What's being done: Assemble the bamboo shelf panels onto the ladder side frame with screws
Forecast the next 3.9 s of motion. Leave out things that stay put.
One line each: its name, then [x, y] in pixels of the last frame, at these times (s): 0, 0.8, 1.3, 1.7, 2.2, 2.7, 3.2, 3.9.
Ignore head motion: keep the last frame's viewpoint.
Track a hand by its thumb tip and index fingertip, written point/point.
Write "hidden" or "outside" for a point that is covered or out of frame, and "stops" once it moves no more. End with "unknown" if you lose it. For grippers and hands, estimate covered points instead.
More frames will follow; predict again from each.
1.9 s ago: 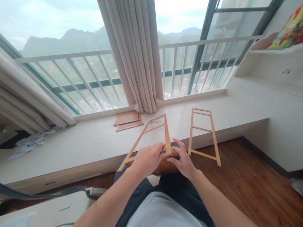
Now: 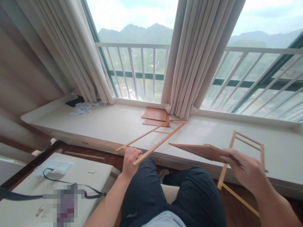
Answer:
bamboo ladder side frame: [154, 139] [164, 133] [170, 129] [160, 138] [154, 129] [161, 121] stops
large bamboo shelf panel: [206, 152] [192, 142] [190, 145] [192, 147] [193, 148] [189, 140] [188, 137] [185, 136]
right hand: [224, 158]/[220, 155] [187, 140]/[186, 141] [187, 143]/[187, 145] [188, 144]/[188, 147] [188, 145]/[187, 147] [183, 140]/[183, 141] [182, 140]/[181, 141] [172, 144]/[163, 139]

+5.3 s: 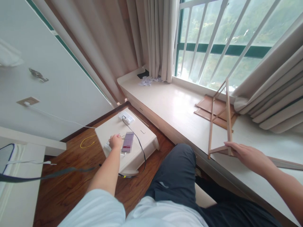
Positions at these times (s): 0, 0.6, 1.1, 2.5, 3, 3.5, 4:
bamboo ladder side frame: [221, 117] [219, 118] [221, 116] [228, 113] [230, 113] stops
large bamboo shelf panel: [260, 159] [256, 157] [258, 152] [279, 155] [280, 157] stops
left hand: [119, 136]/[120, 135] [123, 135]/[123, 137] [144, 129]/[143, 128] [225, 144]/[226, 146] [227, 143]/[229, 144] [231, 143]/[231, 144] [228, 145]/[229, 146]
right hand: [232, 149]/[224, 144] [234, 151]/[226, 145] [233, 147]/[224, 142] [233, 145]/[224, 136] [233, 146]/[225, 135] stops

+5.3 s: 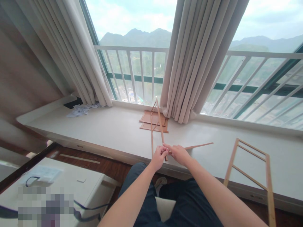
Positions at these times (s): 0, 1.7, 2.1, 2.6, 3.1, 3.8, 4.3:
bamboo ladder side frame: [158, 128] [161, 141] [164, 137] [167, 139] [180, 137] [177, 145] [169, 156]
large bamboo shelf panel: [188, 149] [170, 146] [171, 154] [163, 162] [168, 165] [145, 154] [141, 169]
right hand: [169, 153]/[163, 145] [180, 152]/[178, 147] [186, 149]/[183, 146] [187, 156]/[185, 152] [200, 157]/[196, 153] [189, 173]/[186, 165] [171, 195]/[167, 193]

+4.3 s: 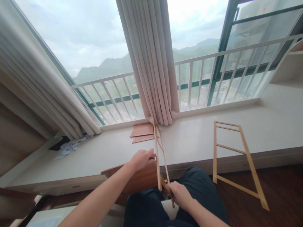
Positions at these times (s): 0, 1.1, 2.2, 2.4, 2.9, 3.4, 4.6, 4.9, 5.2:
bamboo ladder side frame: [162, 158] [162, 166] [174, 138] [170, 135] [166, 132] [162, 131] [162, 133] stops
large bamboo shelf panel: [135, 177] [131, 181] [146, 151] [145, 151] [138, 148] [133, 147] [134, 149] [132, 151] [133, 153]
left hand: [154, 160]/[151, 157] [158, 170]/[153, 164] [164, 155]/[160, 150] [163, 156]/[160, 151] [156, 152]/[154, 149] [149, 151]/[147, 149] [146, 151]/[145, 151] [146, 153]/[145, 152] [141, 149]/[143, 151]
right hand: [172, 192]/[169, 192] [163, 188]/[161, 203] [177, 153]/[173, 163] [170, 148]/[166, 156] [159, 145]/[157, 152] [156, 144]/[153, 151] [150, 159]/[150, 151] [148, 155]/[147, 154] [148, 157]/[150, 158]

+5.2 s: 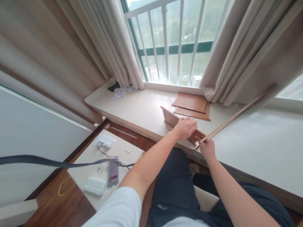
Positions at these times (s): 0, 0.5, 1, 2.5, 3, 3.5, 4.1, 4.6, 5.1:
bamboo ladder side frame: [232, 119] [230, 121] [227, 123] [232, 120] [233, 119] [237, 119] [242, 122] [242, 121] [237, 122]
left hand: [197, 127]/[196, 129] [145, 142]/[148, 150] unknown

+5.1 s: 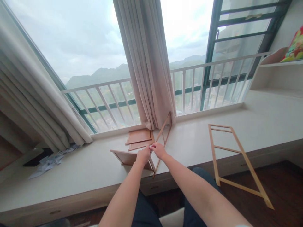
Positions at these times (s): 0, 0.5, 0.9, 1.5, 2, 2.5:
right hand: [151, 148]/[151, 150] [150, 149]/[151, 150] [151, 148]/[152, 149] [171, 166]/[174, 171] [168, 181]/[163, 176] [157, 160]/[155, 156]

